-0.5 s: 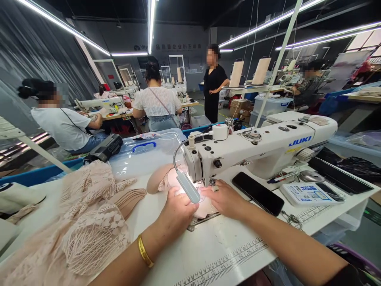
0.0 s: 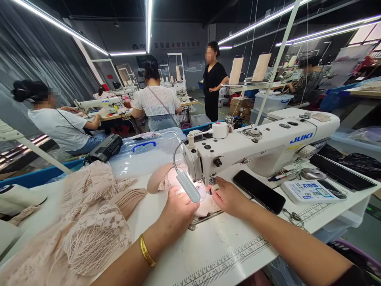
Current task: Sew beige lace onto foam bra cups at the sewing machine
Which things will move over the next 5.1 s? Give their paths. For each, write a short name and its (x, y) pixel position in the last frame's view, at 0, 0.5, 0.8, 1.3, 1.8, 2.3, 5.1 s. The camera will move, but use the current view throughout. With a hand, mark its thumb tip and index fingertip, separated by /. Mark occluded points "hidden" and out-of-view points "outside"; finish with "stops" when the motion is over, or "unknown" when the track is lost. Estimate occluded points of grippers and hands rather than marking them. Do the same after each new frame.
lace-covered foam bra cup: (195, 199) (196, 199) (195, 199) (187, 190) (178, 180) (172, 179) hidden
left hand: (188, 206)/(198, 206) (187, 207)/(197, 209) (188, 207)/(199, 206) (199, 216)/(203, 218) unknown
right hand: (215, 190)/(209, 192) (215, 190)/(210, 194) (215, 191)/(211, 195) (214, 206)/(214, 213) (212, 201)/(208, 207) (211, 201)/(210, 205) unknown

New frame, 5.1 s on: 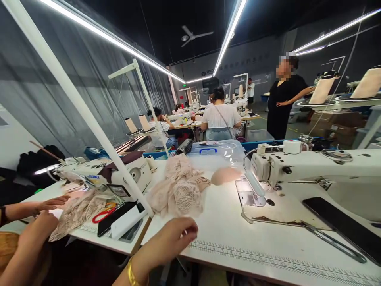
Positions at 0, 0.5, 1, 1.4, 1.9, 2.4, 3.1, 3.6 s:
metal thread snips: (336, 243) (336, 243) (336, 243) (305, 222) (251, 211) (258, 216) (304, 219) (316, 215)
long beige lace piece: hidden hidden (251, 221) (233, 235) (244, 241) (244, 241) (200, 199) (202, 196)
left hand: (193, 234)/(197, 234) (196, 190)/(197, 191) (228, 222)/(223, 235) (245, 217)/(243, 208) (261, 220)/(257, 213) (259, 219)/(254, 206) (200, 178)/(197, 169) (248, 207)/(240, 208)

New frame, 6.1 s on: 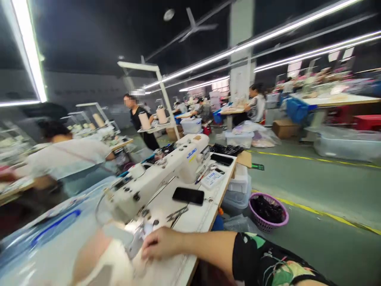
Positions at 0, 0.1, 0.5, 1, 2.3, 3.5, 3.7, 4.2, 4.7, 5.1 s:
beige lace piece: (146, 269) outside outside outside outside (128, 256) (131, 254) (133, 252) outside outside
beige foam bra cup: hidden hidden outside outside outside (125, 256) (128, 254) (131, 253) outside outside
right hand: (142, 259)/(144, 257) (144, 259)/(146, 261) (136, 268)/(145, 266) (134, 274)/(140, 273) (155, 252)/(151, 264) (158, 239)/(153, 247) (159, 239)/(156, 245) (158, 239)/(155, 247) outside/(126, 262) outside/(136, 285)

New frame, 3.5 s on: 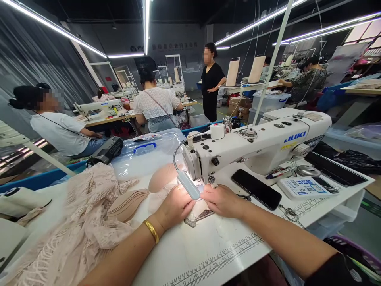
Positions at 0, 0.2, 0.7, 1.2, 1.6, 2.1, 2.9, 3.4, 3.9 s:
beige lace piece: (182, 193) (184, 194) (185, 194) (167, 226) (173, 255) (181, 260) (191, 253) (190, 247) (206, 239)
beige foam bra cup: (182, 193) (184, 194) (185, 194) (170, 225) (180, 257) (188, 260) (197, 252) (196, 246) (204, 231)
left hand: (194, 200)/(193, 205) (194, 199)/(194, 205) (189, 195)/(190, 201) (157, 239)/(155, 220) (168, 258)/(182, 249) (171, 246)/(176, 233) (182, 234)/(184, 228) (187, 228)/(191, 225) (192, 249)/(197, 257)
right hand: (209, 199)/(203, 202) (209, 200)/(206, 203) (209, 200)/(205, 204) (185, 228)/(185, 202) (195, 273)/(194, 229) (204, 263)/(204, 220) (207, 253)/(209, 214) (210, 265)/(205, 209) (201, 208)/(205, 212)

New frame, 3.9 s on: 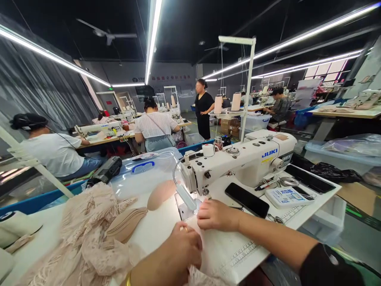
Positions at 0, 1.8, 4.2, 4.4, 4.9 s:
beige lace piece: (205, 253) (202, 234) (195, 220) (197, 216) (200, 219)
beige foam bra cup: (204, 244) (199, 223) (195, 218) (197, 216) (200, 219)
left hand: (192, 264)/(198, 272) (183, 231)/(186, 238) (188, 245)/(198, 225) (186, 229)/(196, 221) (182, 226)/(194, 224)
right hand: (200, 221)/(204, 225) (207, 210)/(207, 218) (207, 213)/(202, 216) (210, 209)/(202, 210) (210, 208)/(203, 211)

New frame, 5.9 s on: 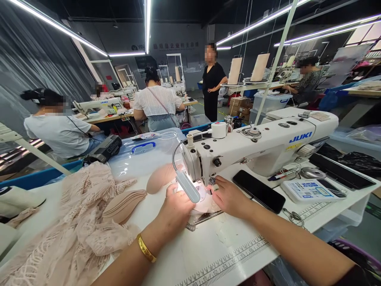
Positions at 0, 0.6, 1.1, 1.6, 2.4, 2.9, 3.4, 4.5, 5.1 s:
beige lace piece: (201, 203) (202, 202) (193, 196) (183, 187) (187, 186) hidden hidden hidden hidden
beige foam bra cup: (201, 203) (202, 202) (193, 196) (183, 187) (187, 186) hidden hidden hidden hidden
beige lace piece: hidden hidden hidden hidden hidden (176, 271) outside (169, 276) (184, 257)
beige foam bra cup: hidden hidden hidden hidden hidden (158, 185) (158, 185) (158, 185) (163, 177)
left hand: (180, 210)/(190, 211) (182, 210)/(193, 210) (194, 217)/(204, 219) (190, 202)/(194, 208) (127, 277)/(142, 245) (155, 284)/(162, 285) (171, 273)/(187, 263) (162, 248)/(169, 239) (163, 179)/(161, 173)
right hand: (216, 192)/(211, 198) (215, 192)/(210, 195) (214, 205)/(216, 212) (212, 201)/(208, 206) (210, 203)/(208, 208) (187, 270)/(169, 241) (180, 230)/(186, 234) (179, 236)/(184, 243) (185, 213)/(186, 210)

